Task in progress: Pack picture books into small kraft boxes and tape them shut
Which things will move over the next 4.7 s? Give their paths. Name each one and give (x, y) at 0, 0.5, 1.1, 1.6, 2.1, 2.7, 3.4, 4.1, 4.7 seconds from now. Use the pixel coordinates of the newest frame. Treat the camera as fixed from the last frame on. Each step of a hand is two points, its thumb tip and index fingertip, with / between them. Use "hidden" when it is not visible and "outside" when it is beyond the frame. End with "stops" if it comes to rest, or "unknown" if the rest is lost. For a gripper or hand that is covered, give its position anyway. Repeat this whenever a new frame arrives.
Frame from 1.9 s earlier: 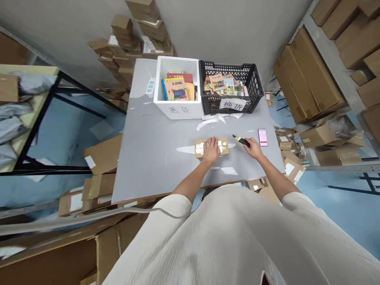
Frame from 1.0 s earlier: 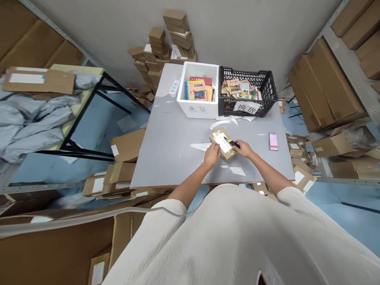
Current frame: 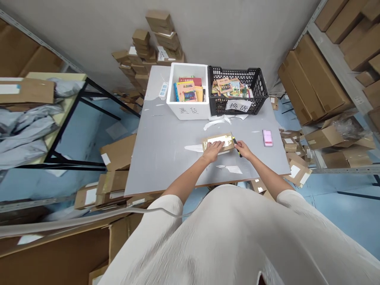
black and yellow utility knife: (237, 146) (236, 143) (235, 144) (236, 148) (238, 145) (237, 149) (237, 147) (247, 140) (248, 145)
left hand: (217, 156)/(225, 142) (220, 155)/(225, 147) (220, 155)/(226, 146) (220, 155)/(225, 147) (220, 148)/(223, 139) (220, 145)/(222, 138) (219, 145)/(220, 138) (219, 145)/(220, 139) (213, 150)/(213, 141)
right hand: (232, 143)/(235, 144) (236, 145)/(237, 148) (238, 143)/(236, 144) (239, 149)/(237, 151) (241, 146)/(240, 147) (239, 152)/(236, 147) (239, 150)/(237, 145) (249, 144)/(249, 141) (247, 151)/(249, 148)

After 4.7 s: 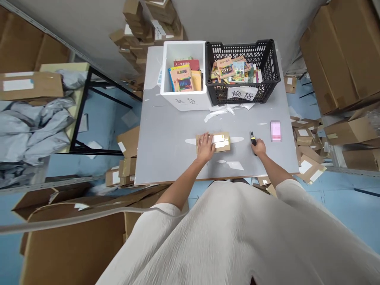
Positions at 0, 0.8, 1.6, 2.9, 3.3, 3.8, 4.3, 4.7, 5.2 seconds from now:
left hand: (213, 145)/(213, 135) (205, 148)/(201, 138) (206, 149)/(204, 137) (203, 156)/(199, 145) (208, 155)/(205, 133) stops
right hand: (252, 145)/(255, 142) (231, 141)/(230, 136) (228, 135)/(228, 127) (222, 140)/(227, 129) (223, 141)/(227, 129) (238, 141)/(236, 136) (228, 138)/(225, 136) (215, 146)/(213, 147) (215, 148)/(214, 150)

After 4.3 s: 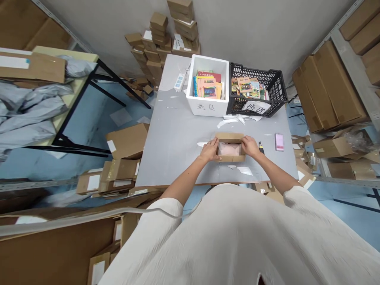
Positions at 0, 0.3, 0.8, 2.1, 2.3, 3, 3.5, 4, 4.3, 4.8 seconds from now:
translucent white wrapping sleeve: (229, 149) (222, 149) (222, 150) (225, 150) (233, 150) (264, 133) (255, 146) (261, 147) stops
small pink picture book: hidden hidden hidden hidden hidden (263, 133) (253, 146) (260, 148) stops
left hand: (221, 159)/(220, 139) (221, 160)/(221, 139) (221, 161)/(220, 140) (221, 160)/(222, 140) (221, 160)/(221, 139) (220, 158)/(219, 139) (218, 158)/(217, 139) (218, 158)/(219, 140) (219, 157)/(219, 154) (220, 150)/(222, 152)
right hand: (243, 143)/(239, 142) (228, 150)/(225, 152) (226, 153)/(224, 154) (229, 150)/(229, 152) (235, 146)/(233, 147) (273, 134)/(274, 137) (263, 149)/(264, 150) (254, 148)/(249, 144) (243, 156)/(242, 155) (248, 153)/(245, 151)

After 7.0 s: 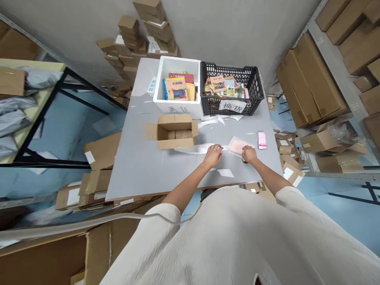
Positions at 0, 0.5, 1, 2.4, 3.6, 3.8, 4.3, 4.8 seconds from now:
translucent white wrapping sleeve: (239, 146) (240, 146) (238, 144) (233, 153) (236, 152) (236, 152) (231, 156) (225, 147)
small pink picture book: (239, 146) (238, 146) (237, 143) (221, 154) (215, 155) (211, 157) (209, 157) (208, 157)
left hand: (219, 154)/(225, 149) (225, 163)/(229, 158) (226, 162)/(230, 159) (217, 165)/(220, 161) (217, 157)/(215, 157) (208, 161)/(206, 155) (212, 168)/(216, 163) (218, 161)/(220, 155)
right hand: (244, 153)/(242, 150) (240, 156)/(238, 150) (243, 150)/(240, 148) (246, 148)/(247, 145) (219, 155)/(218, 158) (222, 159)/(223, 155) (229, 159)/(230, 154) (232, 148)/(229, 147)

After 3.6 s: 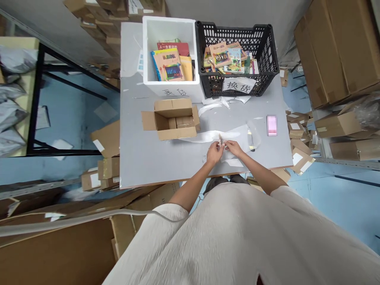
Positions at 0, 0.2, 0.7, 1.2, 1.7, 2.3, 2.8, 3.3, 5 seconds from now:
translucent white wrapping sleeve: (242, 139) (242, 139) (236, 143) (230, 134) (228, 146) (197, 129) (178, 123) (181, 121) (176, 120)
small pink picture book: (220, 142) (216, 144) (213, 145) (212, 146) (212, 146) (212, 146) (212, 146) (212, 146) (218, 145)
left hand: (222, 145)/(220, 144) (213, 149)/(210, 142) (217, 156)/(221, 150) (223, 149)/(225, 142) (228, 139)/(229, 137) (192, 124)/(189, 120) (171, 126)/(173, 119) (179, 128)/(183, 124) (216, 150)/(215, 148)
right hand: (225, 142)/(223, 146) (228, 146)/(229, 142) (235, 145)/(235, 140) (238, 135)/(235, 134) (234, 138)/(230, 136) (204, 133)/(198, 125) (185, 120)/(180, 118) (185, 122)/(181, 116) (224, 150)/(223, 147)

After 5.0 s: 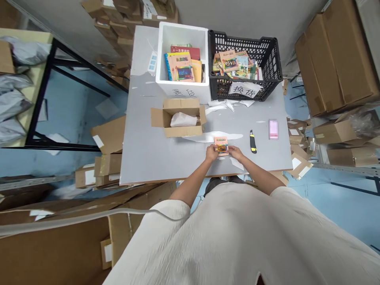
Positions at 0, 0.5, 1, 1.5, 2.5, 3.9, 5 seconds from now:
small pink picture book: (221, 146) (232, 141) (236, 139) (233, 139) (233, 136) (214, 113) (196, 72)
left hand: (219, 151)/(218, 148) (225, 147)/(224, 142) (237, 134)/(234, 139) (229, 134)/(227, 138) (228, 134)/(228, 137) (208, 124)/(207, 120) (193, 110)/(194, 106)
right hand: (227, 151)/(225, 148) (236, 144)/(236, 144) (237, 144)/(234, 141) (239, 140)/(240, 140) (240, 141)/(238, 138) (219, 120)/(223, 121) (211, 87)/(210, 84)

